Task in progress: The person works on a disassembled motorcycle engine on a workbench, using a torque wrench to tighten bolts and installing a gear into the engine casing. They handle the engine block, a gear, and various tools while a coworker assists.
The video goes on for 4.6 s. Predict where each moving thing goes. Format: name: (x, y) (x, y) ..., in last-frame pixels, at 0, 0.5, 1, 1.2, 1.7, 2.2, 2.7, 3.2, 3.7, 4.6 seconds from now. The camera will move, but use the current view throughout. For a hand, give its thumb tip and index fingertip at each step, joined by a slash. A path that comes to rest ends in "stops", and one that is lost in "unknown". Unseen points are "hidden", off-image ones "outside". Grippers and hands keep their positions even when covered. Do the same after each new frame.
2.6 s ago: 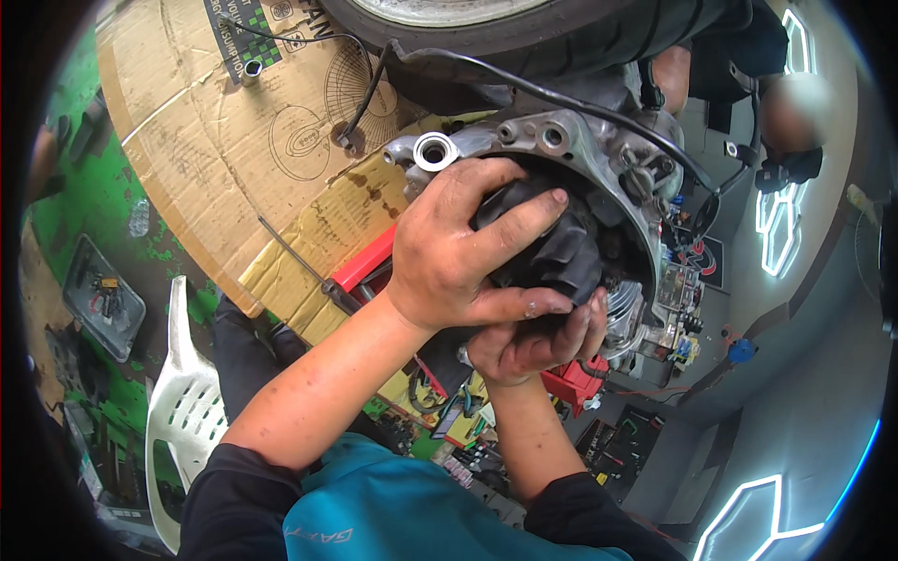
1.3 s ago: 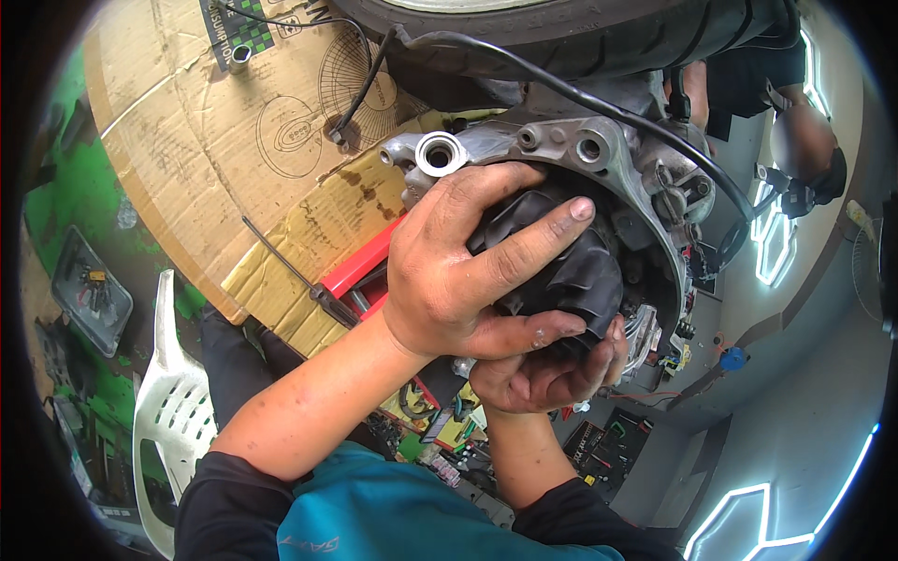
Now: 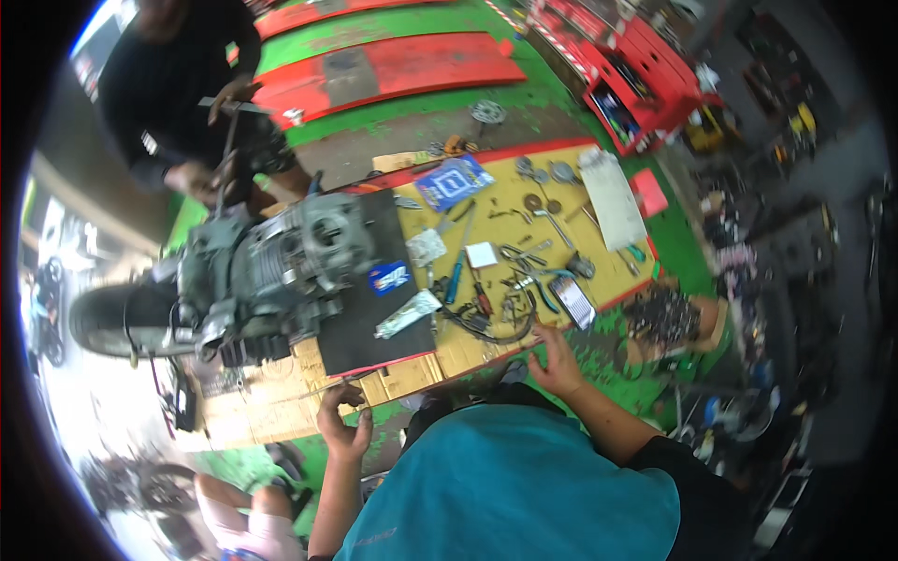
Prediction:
left hand: (365, 411)/(343, 388) (555, 322)/(556, 303) (609, 274)/(610, 261) (634, 256)/(634, 244) (655, 209)/(655, 199) (641, 189)/(637, 179) (609, 126)/(599, 116) (579, 134)/(566, 141) (549, 132)/(541, 146) (491, 97)/(501, 115)
right hand: (529, 360)/(534, 332) (612, 452)/(606, 455) (674, 381)/(671, 381) (688, 376)/(684, 378) (694, 382)/(690, 388) (710, 255)/(707, 258) (664, 143)/(660, 142) (586, 49)/(581, 48) (514, 38)/(509, 39) (312, 45)/(310, 52)

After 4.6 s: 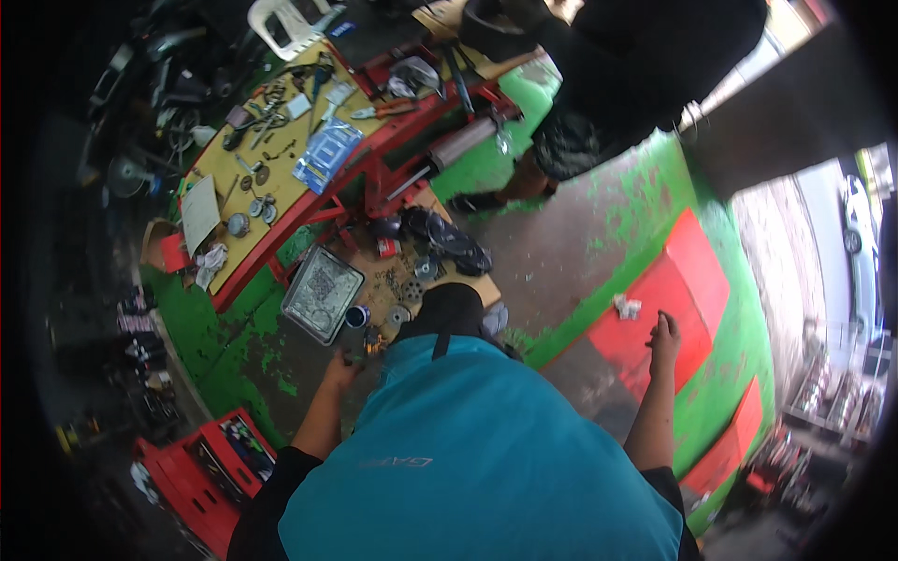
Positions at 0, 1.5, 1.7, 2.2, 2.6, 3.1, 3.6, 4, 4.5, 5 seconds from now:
left hand: (362, 367)/(346, 350) (339, 160)/(326, 152) (362, 134)/(346, 127) (379, 168)/(357, 164) (378, 172)/(357, 169) (381, 152)/(362, 149) (399, 219)/(379, 223) (410, 244)/(390, 248) (392, 229)/(370, 231) (389, 190)/(366, 191)
right hand: (657, 321)/(654, 317) (454, 110)/(448, 103) (395, 30)/(392, 26) outside (392, 15)/(382, 17) outside/(365, 2) outside stops

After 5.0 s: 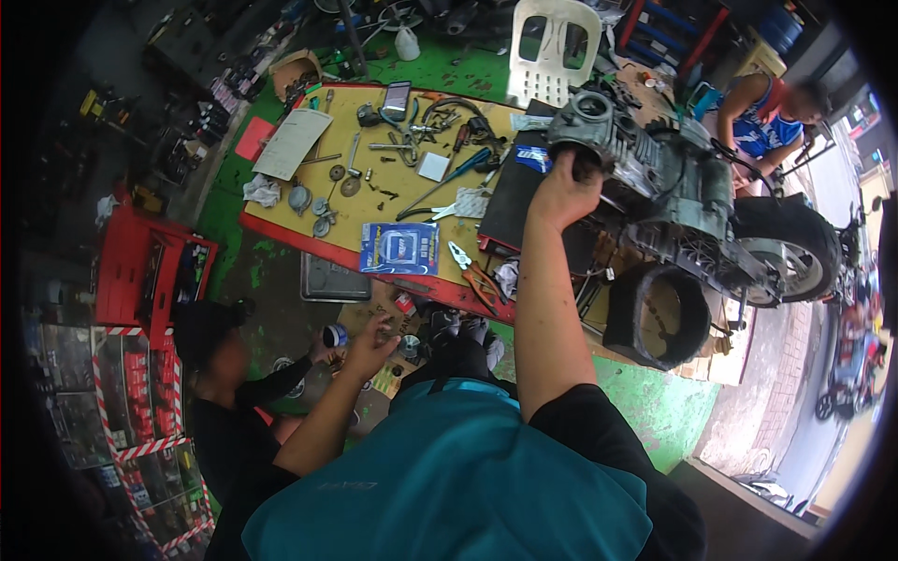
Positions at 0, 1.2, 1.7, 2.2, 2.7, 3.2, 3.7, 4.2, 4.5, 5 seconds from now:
brown toothed cam gear: (351, 187) (351, 187) (351, 187) (351, 187) (351, 187) (351, 187) (338, 177) (354, 175) (495, 228) (599, 285)
left hand: (398, 340)/(387, 315) (385, 256)/(376, 243) (364, 205)/(362, 197) (360, 182)/(358, 180) (367, 230)/(363, 228) (359, 204)/(346, 195) (344, 190)/(337, 190) (359, 186)/(360, 172) (494, 241)/(503, 230) (554, 173)/(554, 160)
right hand: (569, 146)/(577, 152) (564, 358)/(562, 354) (591, 410)/(589, 408) (593, 448)/(591, 452) (589, 438)/(589, 433) (594, 427)/(597, 421) (594, 424)/(597, 418) (572, 355)/(578, 339) (516, 265)/(525, 246) (587, 291)/(590, 287)

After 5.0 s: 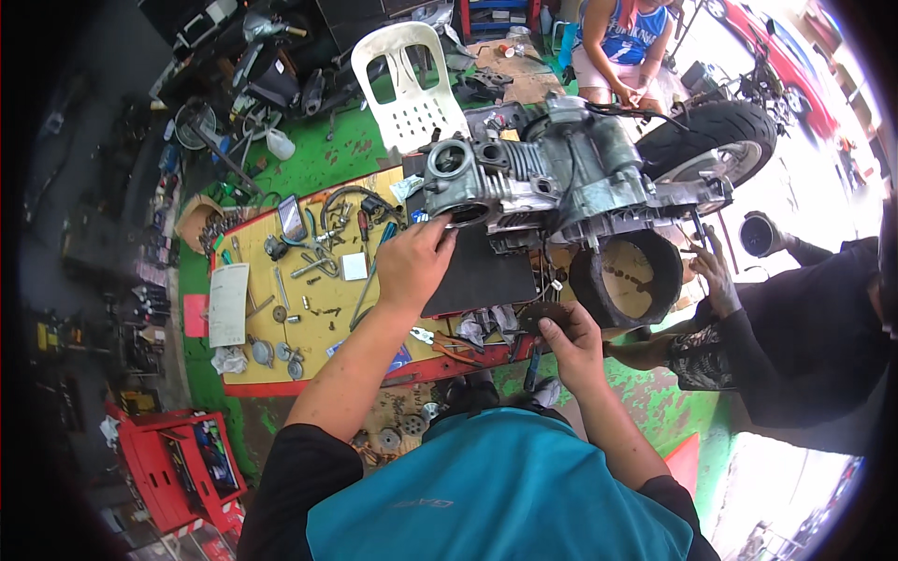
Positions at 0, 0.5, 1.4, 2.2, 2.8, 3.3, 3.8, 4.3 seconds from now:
brown toothed cam gear: (546, 318) (578, 339) (468, 252) (473, 240) (468, 245) (479, 246) (469, 236) (470, 228)
metal timing chain: hidden (451, 210) (436, 220) (439, 219) (433, 217) stops
left hand: (452, 233)/(447, 221) (444, 223)/(439, 215) (434, 229)/(420, 225) (430, 234)/(429, 217) (416, 228)/(415, 216) stops
right hand: (541, 321)/(542, 313) (564, 337)/(565, 327) (470, 247)/(472, 215) (464, 242)/(476, 228) (459, 255)/(461, 245) (464, 250)/(461, 239) (464, 248)/(458, 238) (464, 240)/(460, 235)

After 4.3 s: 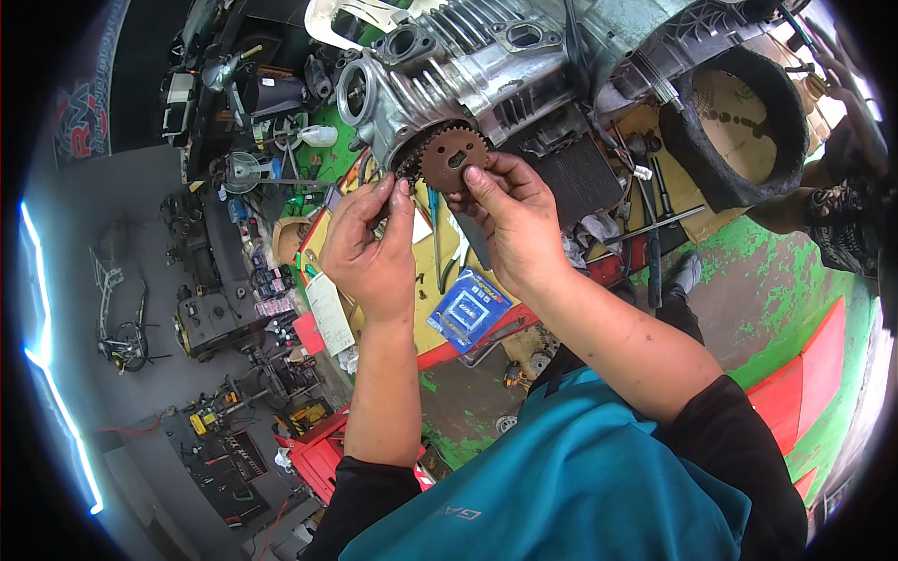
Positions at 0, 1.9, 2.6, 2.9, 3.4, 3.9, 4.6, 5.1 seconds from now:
brown toothed cam gear: (455, 160) (447, 156) (446, 145) (447, 134) (457, 123) (460, 135) (476, 129) (479, 122)
left hand: (397, 189)/(387, 180) (405, 195)/(393, 181) (432, 179)/(425, 177) (434, 166)/(427, 170) (435, 162)/(428, 165) (444, 162)/(430, 162) (476, 150)/(448, 159) (473, 131)/(436, 144)
right hand: (473, 170)/(471, 161) (462, 167)/(450, 158) (471, 154)/(479, 160) (473, 150)/(487, 150) (481, 138)/(498, 139) (473, 151)/(473, 121) (509, 164)/(478, 112) (509, 165)/(484, 113)

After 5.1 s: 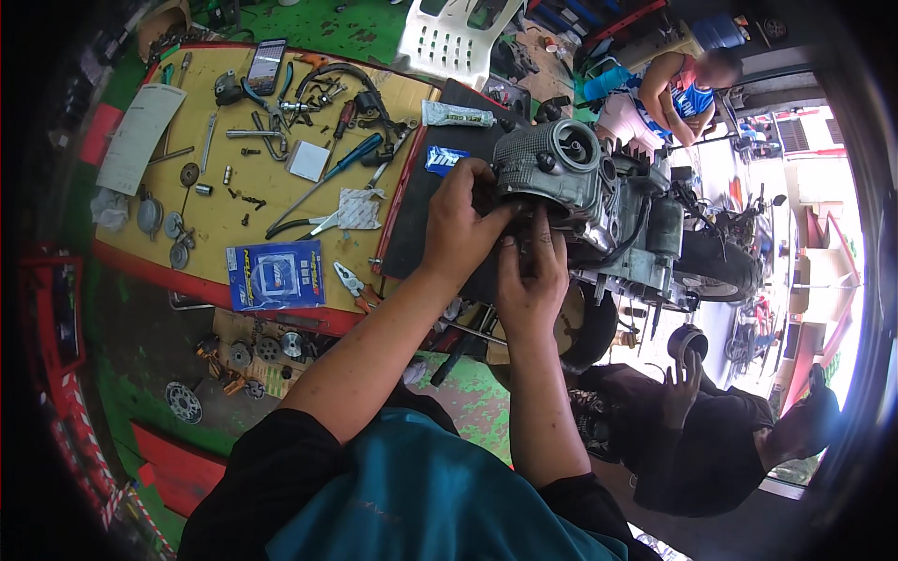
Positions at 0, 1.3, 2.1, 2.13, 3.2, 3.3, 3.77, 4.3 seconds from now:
brown toothed cam gear: (530, 208) (534, 200) hidden hidden hidden hidden hidden (539, 182)
red-handled screwdriver: (342, 123) (342, 123) (342, 123) (342, 123) (345, 120) (353, 121) (336, 97) (370, 360)
left hand: (518, 204)/(489, 177) (528, 201)/(503, 147) (542, 211)/(538, 153) (542, 211)/(538, 153) (535, 196)/(552, 131) (532, 195)/(551, 134) (512, 201)/(532, 127) (526, 200)/(540, 118)
right hand: (511, 243)/(535, 206) (524, 248)/(541, 200) (370, 342)/(368, 321) (356, 338)/(352, 317) (320, 147)/(351, 121) (324, 137)/(359, 115) (314, 124)/(318, 111) (386, 387)/(375, 354)

